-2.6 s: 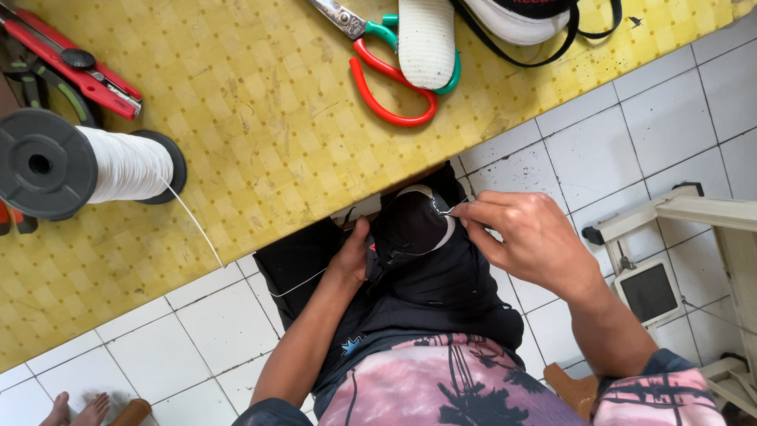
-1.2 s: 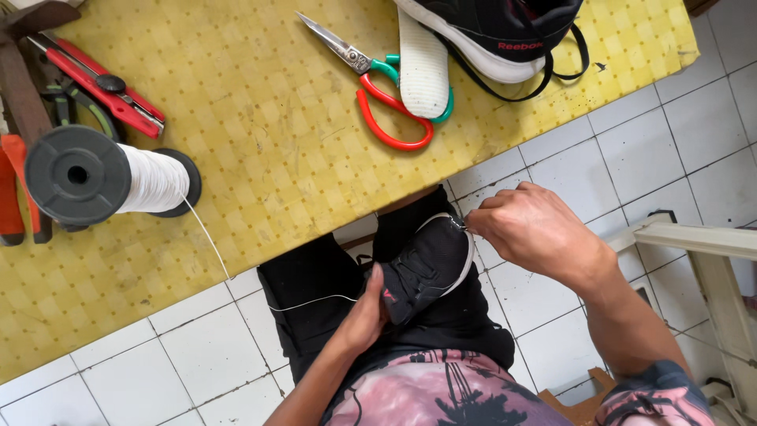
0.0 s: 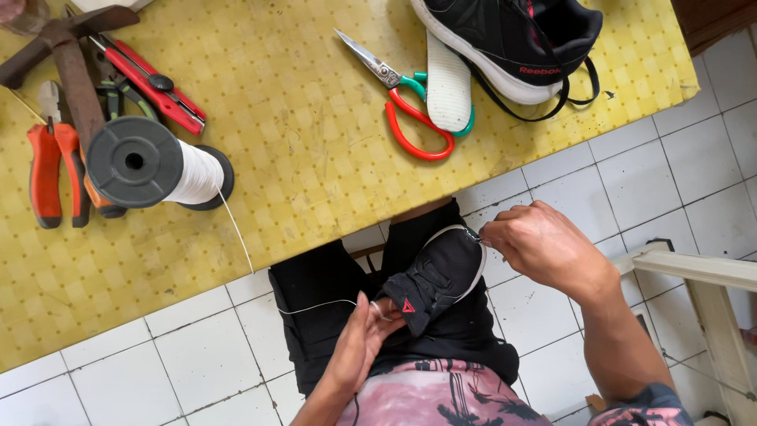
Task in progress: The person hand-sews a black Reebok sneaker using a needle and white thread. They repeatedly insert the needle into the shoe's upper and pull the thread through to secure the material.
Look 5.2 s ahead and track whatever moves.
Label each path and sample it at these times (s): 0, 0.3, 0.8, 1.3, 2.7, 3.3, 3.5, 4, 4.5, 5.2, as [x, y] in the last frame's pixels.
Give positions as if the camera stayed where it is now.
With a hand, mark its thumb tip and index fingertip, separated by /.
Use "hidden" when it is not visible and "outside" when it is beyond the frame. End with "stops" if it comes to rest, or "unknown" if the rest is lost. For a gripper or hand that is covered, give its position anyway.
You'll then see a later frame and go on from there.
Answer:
sewing awl needle with dark handle: [481, 239] [485, 241] [479, 239] [472, 241] [487, 236] [501, 238] [511, 274] [508, 248] [548, 282] [534, 261]
left hand: [363, 303]/[408, 308] [386, 271]/[430, 268] [397, 237]/[459, 249] [410, 240]/[458, 252] [407, 236]/[452, 249] [404, 303]/[394, 318] [397, 299]/[389, 309] [373, 279]/[382, 311] [392, 286]/[391, 317] [411, 315]/[405, 321]
right hand: [498, 241]/[505, 256] [491, 246]/[499, 254] [483, 252]/[500, 257] [484, 254]/[497, 264] [491, 240]/[501, 238] [512, 238]/[504, 249] [506, 281]/[496, 293] [511, 244]/[520, 198] [565, 271]/[566, 225] [532, 277]/[534, 267]

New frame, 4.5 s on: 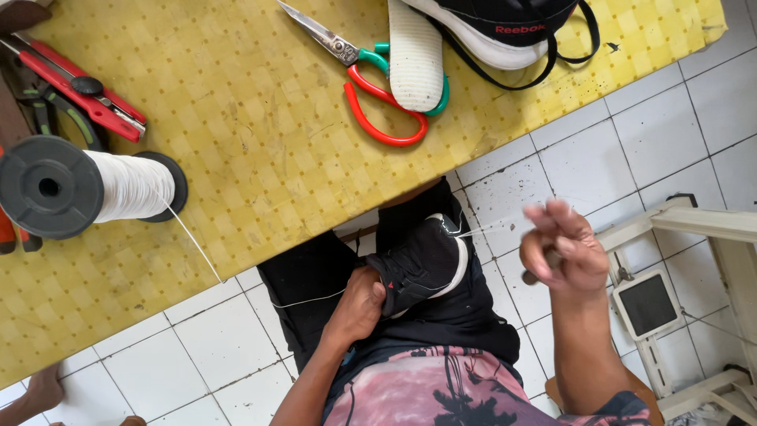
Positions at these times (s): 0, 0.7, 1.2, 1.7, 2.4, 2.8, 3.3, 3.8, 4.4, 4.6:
black Reebok sneaker with white toe stitching: [419, 264] [418, 263] [407, 265] [399, 264] [400, 260] [399, 263] [405, 267] [412, 259] stops
sewing awl needle with dark handle: [539, 267] [534, 236] [472, 230] [470, 243] [471, 231] [465, 227] [470, 234] [482, 234] [485, 244] [485, 245]
left hand: [375, 278]/[380, 308] [391, 312]/[392, 313] [334, 320]/[322, 344] [322, 333]/[330, 326] [363, 308]/[344, 333] [358, 312]/[333, 338] [345, 271]/[394, 274] [358, 228]/[412, 224] stops
right hand: [559, 255]/[558, 205] [531, 253]/[535, 241] [442, 240]/[458, 227] [435, 247]/[469, 257] [435, 233]/[472, 246] [438, 231]/[464, 242] [440, 236]/[466, 246] [493, 215]/[496, 214] [472, 244]/[458, 237] [472, 243]/[455, 237]

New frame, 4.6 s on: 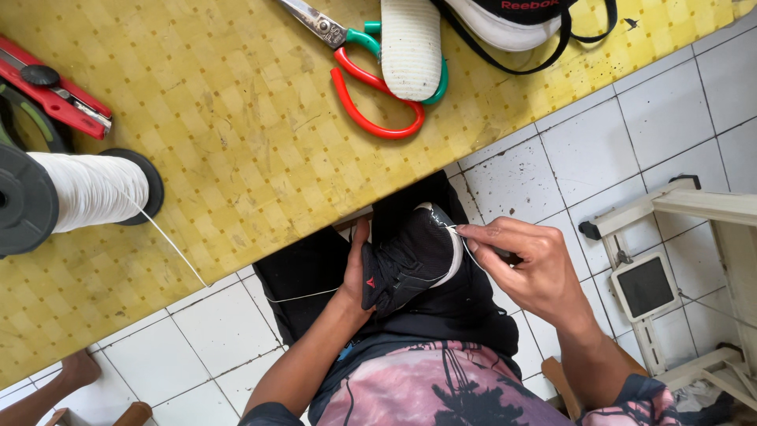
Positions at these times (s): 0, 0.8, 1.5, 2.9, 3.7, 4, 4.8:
sewing awl needle with dark handle: [487, 246] [466, 222] [453, 222] [470, 229] stops
white thread strand: [304, 296] [305, 297] [305, 299] [293, 281] [287, 286] [300, 290] [306, 288]
left hand: [355, 223]/[413, 221] [373, 232]/[425, 237] [385, 239]/[435, 246] [355, 308]/[360, 311] [337, 248]/[405, 253] [371, 222]/[438, 229] [387, 232]/[437, 236]
right hand: [473, 244]/[455, 238] [476, 238]/[479, 250] [459, 239]/[469, 241] [474, 241]/[479, 244] [475, 240]/[487, 247] [468, 241]/[484, 246] [479, 235]/[479, 244]

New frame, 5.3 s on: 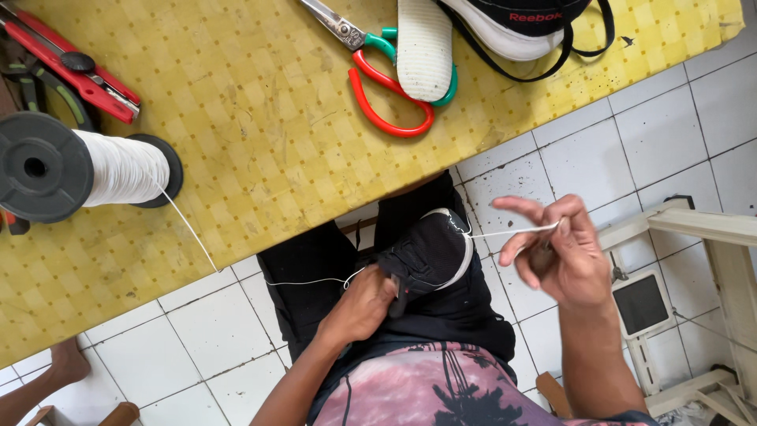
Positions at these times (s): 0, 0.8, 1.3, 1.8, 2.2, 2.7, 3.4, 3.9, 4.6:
black Reebok sneaker with white toe stitching: [426, 256] [427, 253] [432, 256] [423, 252] [426, 252] [414, 257] [403, 258] stops
sewing awl needle with dark handle: [546, 243] [556, 262] [600, 228] [515, 238] [536, 235] [481, 227] [476, 241] stops
white thread strand: [307, 282] [308, 275] [307, 274] [309, 271] [310, 272] [315, 287] [309, 299] [308, 298] [303, 306]
left hand: [388, 292]/[390, 301] [400, 282]/[392, 292] [392, 279]/[391, 295] [385, 275]/[387, 294] [398, 280]/[376, 302] [303, 316]/[276, 350] [272, 323]/[255, 353] [252, 331]/[239, 362] [258, 311]/[271, 311]
right hand: [561, 228]/[551, 237] [581, 266]/[543, 211] [605, 235]/[590, 238] [510, 260]/[526, 263] [540, 234]/[524, 200] [453, 242]/[472, 228] [440, 241]/[481, 252] [445, 236]/[487, 253] [448, 238]/[489, 253]

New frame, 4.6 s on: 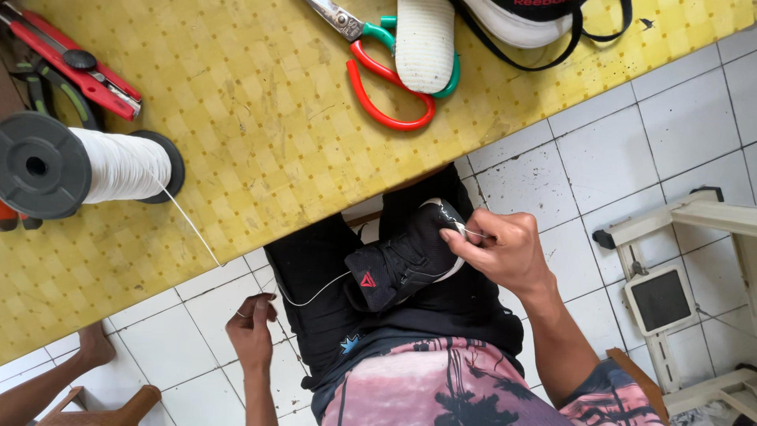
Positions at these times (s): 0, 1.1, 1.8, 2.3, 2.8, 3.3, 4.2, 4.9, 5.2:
black Reebok sneaker with white toe stitching: [406, 257] [417, 246] [420, 247] [428, 245] [427, 242] [418, 257] [415, 256] [429, 244] [434, 243]
sewing awl needle with dark handle: [478, 234] [493, 246] [492, 240] [488, 225] [468, 222] [492, 226] [489, 225] [472, 217] [470, 217]
white thread strand: [305, 302] [308, 285] [308, 286] [310, 287] [309, 286] [298, 289] [308, 289] [313, 285] [317, 284]
left hand: [263, 305]/[276, 305] [359, 218]/[427, 225] [364, 225]/[423, 230] [379, 233]/[432, 243] [397, 236]/[439, 259] [352, 293]/[351, 288] [324, 316]/[325, 323] [400, 213]/[451, 224] [405, 230]/[439, 236]
right hand: [450, 236]/[491, 253] [478, 242]/[463, 236] [482, 238]/[463, 230] [485, 234]/[474, 234] [465, 232]/[474, 240] [482, 237]/[483, 241] [483, 236]/[483, 240] [469, 234]/[477, 238] [484, 237]/[483, 243]

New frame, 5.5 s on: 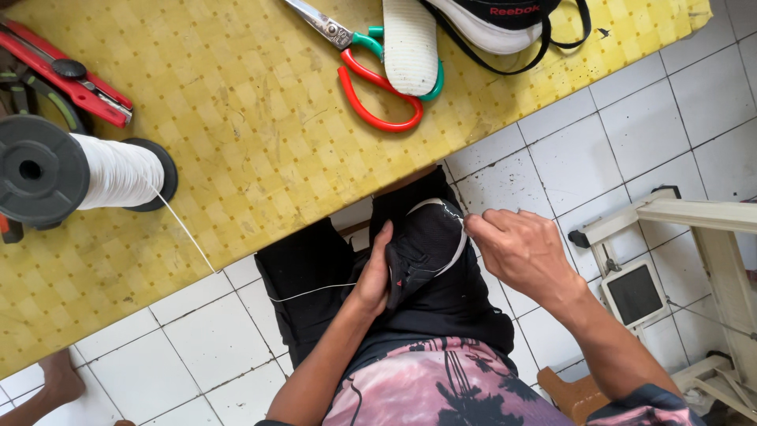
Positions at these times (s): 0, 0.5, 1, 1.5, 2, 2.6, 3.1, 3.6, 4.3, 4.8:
black Reebok sneaker with white toe stitching: [426, 246] [422, 250] [419, 250] [418, 247] [415, 246] [415, 246] [404, 254] stops
sewing awl needle with dark handle: [467, 221] [542, 201] [511, 250] [528, 237] [569, 218] [526, 237] [473, 225] [478, 233] [465, 231] [475, 233]
white thread strand: [312, 291] [309, 291] [308, 295] [307, 295] [307, 294] [305, 293] [316, 289] [306, 301] [304, 307] [299, 298]
left hand: [394, 227]/[428, 231] [372, 282]/[396, 276] [423, 298]/[415, 276] [405, 301]/[404, 282] [398, 297]/[411, 266] [411, 283]/[408, 270] [338, 312]/[308, 336] [272, 327]/[266, 345] [248, 344]/[250, 367] [337, 296]/[376, 280]
right hand: [475, 232]/[476, 241] [552, 203]/[542, 208] [508, 251]/[493, 260] [524, 235]/[562, 172] [549, 222]/[544, 218] [518, 255]/[519, 233] [444, 225]/[463, 221] [448, 225]/[482, 245] [444, 223]/[475, 248] [441, 233]/[478, 251]

